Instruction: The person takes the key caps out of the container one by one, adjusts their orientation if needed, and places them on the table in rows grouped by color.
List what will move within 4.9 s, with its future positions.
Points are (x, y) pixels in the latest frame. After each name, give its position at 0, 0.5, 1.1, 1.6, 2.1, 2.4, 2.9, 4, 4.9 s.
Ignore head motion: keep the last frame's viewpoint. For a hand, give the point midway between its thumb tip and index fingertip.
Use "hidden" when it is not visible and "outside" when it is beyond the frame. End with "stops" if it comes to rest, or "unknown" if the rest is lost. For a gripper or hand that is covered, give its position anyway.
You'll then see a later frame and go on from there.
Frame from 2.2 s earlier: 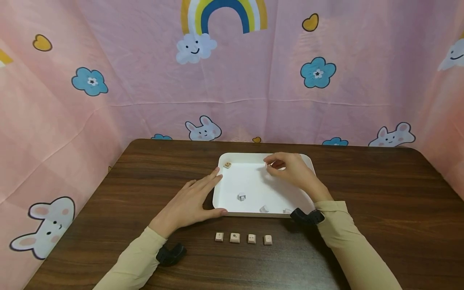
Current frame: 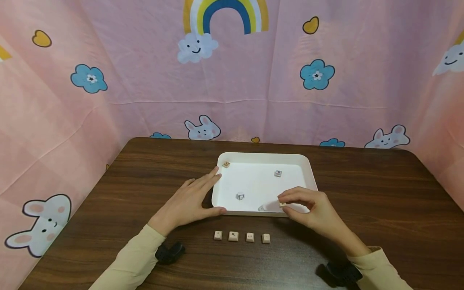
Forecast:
peach key cap: (282, 204) (281, 214) (280, 237) (281, 239) stops
right hand: (274, 206) (274, 218) (276, 244) (279, 247) (279, 247) (276, 245) (274, 241) (261, 184) (234, 155)

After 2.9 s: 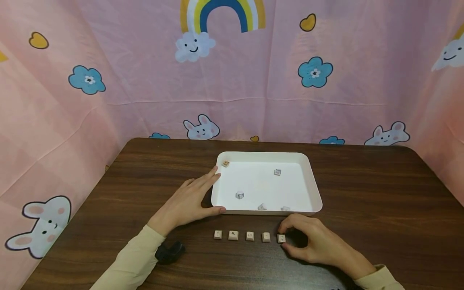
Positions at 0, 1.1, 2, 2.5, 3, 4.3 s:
right hand: (274, 240) (260, 182) (233, 154) (225, 153) (221, 162) (218, 157)

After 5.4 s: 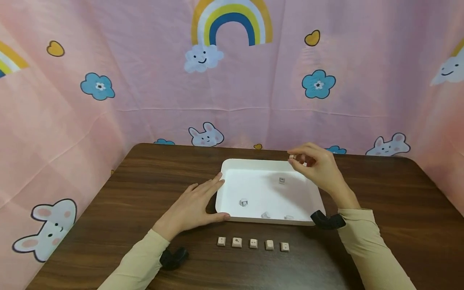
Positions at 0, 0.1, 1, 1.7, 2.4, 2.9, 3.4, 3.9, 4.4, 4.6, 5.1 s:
peach key cap: (292, 156) (300, 156) (306, 184) (307, 212) (301, 237) (302, 245) stops
white rectangular tray: (269, 191) (269, 191) (269, 191) hidden hidden hidden (260, 189) (260, 189) (260, 189) (260, 189) (265, 188)
right hand: (282, 158) (289, 158) (297, 186) (301, 220) (295, 243) (293, 249) (293, 250) (292, 246) (288, 224) (286, 220) (275, 213)

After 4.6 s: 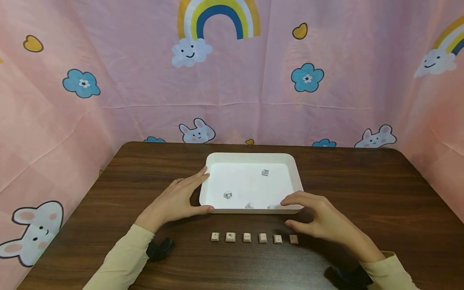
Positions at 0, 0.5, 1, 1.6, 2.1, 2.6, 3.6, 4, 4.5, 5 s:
white key cap: (272, 207) (272, 207) (272, 207) (279, 205) (277, 205) (279, 205) (259, 233) (237, 247) (218, 264) (209, 261)
right hand: (277, 214) (267, 207) (264, 211) (267, 214) (268, 212) (269, 210) (248, 235) (228, 251) (210, 271) (201, 268)

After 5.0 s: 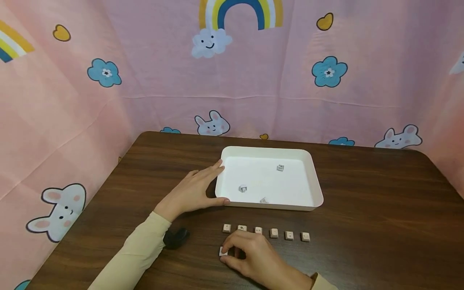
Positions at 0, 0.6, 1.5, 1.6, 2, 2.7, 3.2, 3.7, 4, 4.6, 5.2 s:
left hand: (218, 183) (219, 184) (219, 183) (219, 183) (219, 183) (220, 183) (236, 188) (242, 200) (241, 200) stops
right hand: (214, 257) (214, 252) (236, 212) (245, 203) (281, 183) (287, 180) (286, 181) (287, 184) stops

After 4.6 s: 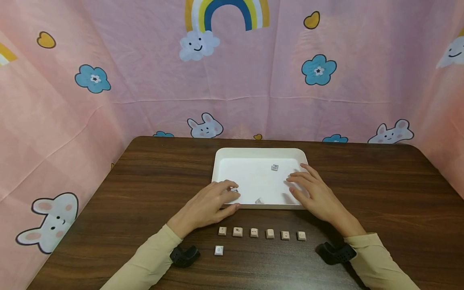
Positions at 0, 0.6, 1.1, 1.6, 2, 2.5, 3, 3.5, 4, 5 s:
white key cap: (234, 190) (233, 199) (236, 208) (237, 242) (235, 252) stops
left hand: (233, 202) (232, 203) (232, 212) (229, 242) (227, 253) (228, 253) (243, 236) (249, 219) (253, 214) (253, 208)

